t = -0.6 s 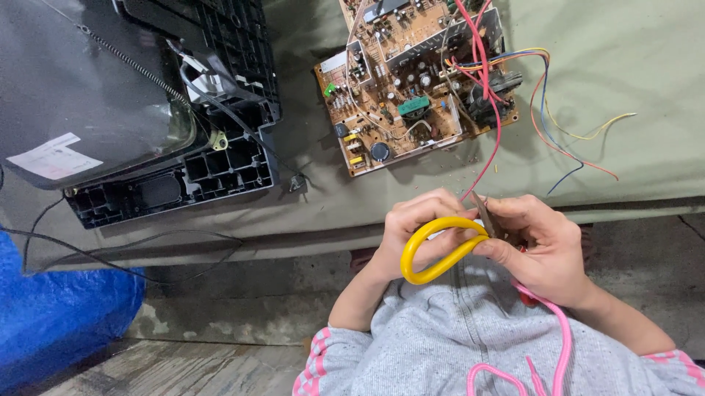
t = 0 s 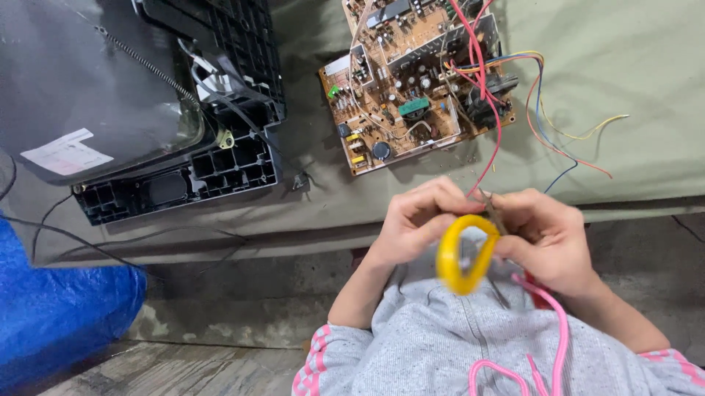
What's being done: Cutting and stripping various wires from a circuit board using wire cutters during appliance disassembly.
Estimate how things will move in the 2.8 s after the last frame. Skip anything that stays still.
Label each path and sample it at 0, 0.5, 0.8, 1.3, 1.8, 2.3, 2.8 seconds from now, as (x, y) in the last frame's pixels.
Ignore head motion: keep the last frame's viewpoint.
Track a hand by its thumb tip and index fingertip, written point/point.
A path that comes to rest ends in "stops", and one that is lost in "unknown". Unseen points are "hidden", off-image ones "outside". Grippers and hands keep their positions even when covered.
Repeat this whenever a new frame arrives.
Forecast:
wire cutters with yellow and red loop handles: (496, 231) (539, 218) (554, 208) (558, 204) (544, 187) (536, 200) (508, 213)
thin red wire: (490, 161) (484, 168) (487, 162) (484, 160) (475, 161) (462, 155) (451, 159)
left hand: (462, 218)/(473, 211) (463, 200)/(458, 200) (479, 211)/(471, 208) (484, 214)/(475, 208) (478, 205)/(473, 205) (463, 202)/(462, 186) (434, 210)/(445, 207)
right hand: (494, 249)/(493, 204) (507, 232)/(489, 151) (500, 203)/(519, 131) (502, 201)/(519, 137) (495, 203)/(487, 143) (480, 193)/(506, 162) (459, 205)/(469, 183)

